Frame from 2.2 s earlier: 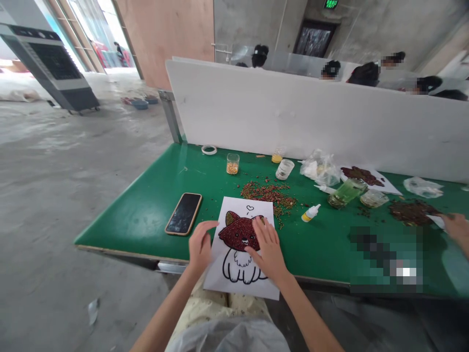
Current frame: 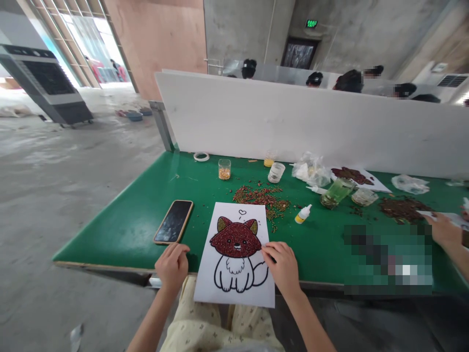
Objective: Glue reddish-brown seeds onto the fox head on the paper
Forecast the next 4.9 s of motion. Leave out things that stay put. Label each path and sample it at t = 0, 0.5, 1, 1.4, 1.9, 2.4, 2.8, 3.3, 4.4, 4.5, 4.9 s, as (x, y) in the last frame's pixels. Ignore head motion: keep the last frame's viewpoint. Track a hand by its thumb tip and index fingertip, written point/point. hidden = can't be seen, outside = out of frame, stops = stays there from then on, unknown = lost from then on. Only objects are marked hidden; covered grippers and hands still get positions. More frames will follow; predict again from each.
small white glue bottle with yellow label: (303, 215) (303, 215) (303, 215) (304, 215) (273, 225) (241, 216) (237, 222) (238, 222) (241, 216) (243, 216) (241, 221)
left hand: (180, 251)/(189, 252) (181, 249)/(188, 249) (181, 249)/(189, 251) (181, 249)/(189, 252) (205, 249)/(216, 238) (240, 224)/(244, 212) (242, 230)/(240, 216) (238, 229)/(239, 218) (243, 227)/(241, 194) (246, 227)/(243, 194) (244, 230)/(245, 206)
right hand: (265, 250)/(261, 250) (263, 244)/(261, 251) (304, 220)/(324, 211) (296, 213)/(301, 214) (266, 226)/(271, 222) (233, 219)/(242, 216) (232, 235)/(229, 213) (231, 233)/(230, 217) (241, 216)/(239, 208) (242, 216)/(242, 207) (238, 230)/(237, 215)

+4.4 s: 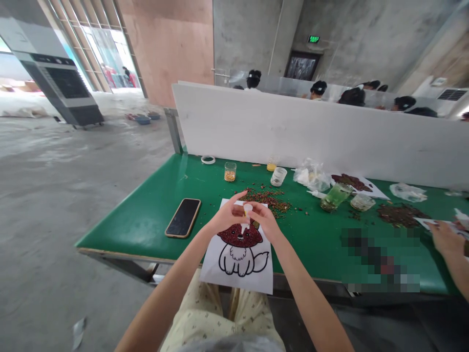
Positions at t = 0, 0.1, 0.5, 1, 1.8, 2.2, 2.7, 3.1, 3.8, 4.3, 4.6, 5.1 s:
small white glue bottle with yellow label: (247, 213) (249, 213) (246, 218) (243, 221) (243, 220) (244, 220) (247, 216) (244, 218) (244, 221) (245, 223) (246, 225) (249, 226)
left hand: (249, 222)/(247, 193) (251, 222)/(249, 193) (249, 225)/(250, 204) (247, 227)/(249, 211) (244, 225)/(250, 212) (246, 224)/(250, 209) (251, 227)/(252, 201) (247, 226)/(248, 198) (241, 227)/(253, 211) (240, 228)/(254, 212) (242, 229)/(255, 215) (246, 230)/(259, 216)
right hand: (247, 212)/(245, 206) (248, 212)/(247, 205) (244, 224)/(243, 212) (238, 229)/(239, 217) (238, 226)/(242, 216) (239, 227)/(242, 216) (244, 217)/(246, 211) (241, 229)/(240, 211) (241, 227)/(239, 218) (242, 228)/(242, 218) (244, 230)/(245, 222) (247, 232)/(247, 223)

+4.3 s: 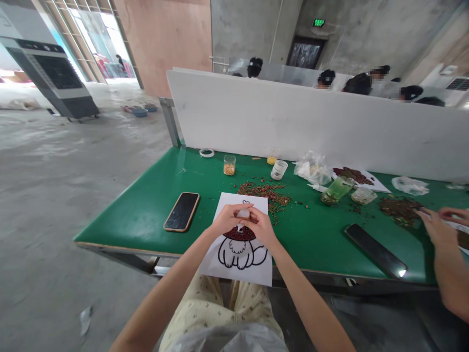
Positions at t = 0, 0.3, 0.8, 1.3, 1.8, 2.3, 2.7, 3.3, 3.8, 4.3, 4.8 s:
left hand: (239, 222)/(253, 206) (241, 222)/(254, 209) (245, 224)/(258, 210) (247, 225)/(258, 210) (247, 225)/(258, 210) (251, 221)/(256, 199) (255, 218)/(255, 195) (250, 221)/(249, 194) (246, 222)/(250, 202) (244, 223)/(252, 205) (243, 222)/(252, 208)
right hand: (240, 221)/(240, 212) (243, 223)/(243, 215) (246, 225)/(246, 216) (246, 225)/(246, 217) (245, 225)/(246, 217) (248, 218)/(245, 207) (249, 211)/(252, 205) (241, 224)/(240, 209) (239, 223)/(238, 212) (240, 223)/(239, 213) (240, 223)/(239, 216)

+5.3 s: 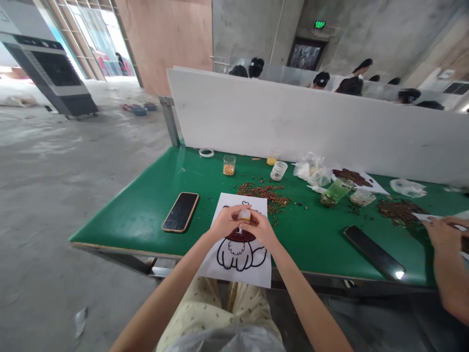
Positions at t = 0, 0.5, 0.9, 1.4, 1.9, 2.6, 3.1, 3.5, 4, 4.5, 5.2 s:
left hand: (244, 222)/(252, 207) (251, 222)/(244, 189) (252, 221)/(242, 188) (250, 221)/(238, 192) (247, 224)/(247, 207) (246, 222)/(247, 210) (244, 222)/(244, 209) (244, 223)/(245, 209) (247, 224)/(248, 210) (247, 225)/(247, 209) (252, 222)/(252, 204)
right hand: (240, 224)/(239, 212) (246, 213)/(244, 205) (246, 216)/(247, 208) (240, 228)/(241, 208) (238, 227)/(239, 212) (238, 225)/(238, 212) (235, 226)/(235, 213) (235, 227)/(236, 213) (239, 229)/(239, 213) (238, 229)/(238, 213) (245, 225)/(245, 208)

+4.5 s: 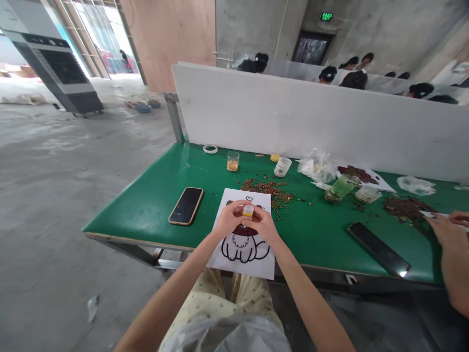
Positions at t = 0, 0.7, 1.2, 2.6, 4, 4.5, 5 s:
small white glue bottle with yellow label: (248, 212) (252, 209) (264, 217) (308, 204) stops
left hand: (250, 219)/(251, 204) (255, 216)/(255, 199) (254, 218)/(278, 208) (216, 189)/(221, 188) stops
right hand: (242, 223)/(242, 208) (249, 219)/(249, 202) (268, 216)/(252, 213) (278, 188)/(277, 191) (272, 186)/(271, 189) stops

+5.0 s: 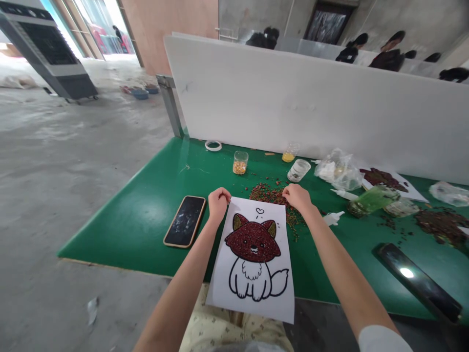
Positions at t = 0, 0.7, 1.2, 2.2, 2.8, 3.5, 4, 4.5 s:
reddish-brown seed: (284, 195) (257, 234) (253, 249) (254, 249) (252, 248) hidden hidden hidden
right hand: (285, 194)/(284, 197) (260, 233)/(260, 237) (256, 247)/(256, 252) (256, 246)/(256, 250) (256, 247)/(254, 250) (257, 247)/(256, 251) (300, 204)/(304, 213) (290, 195)/(289, 197)

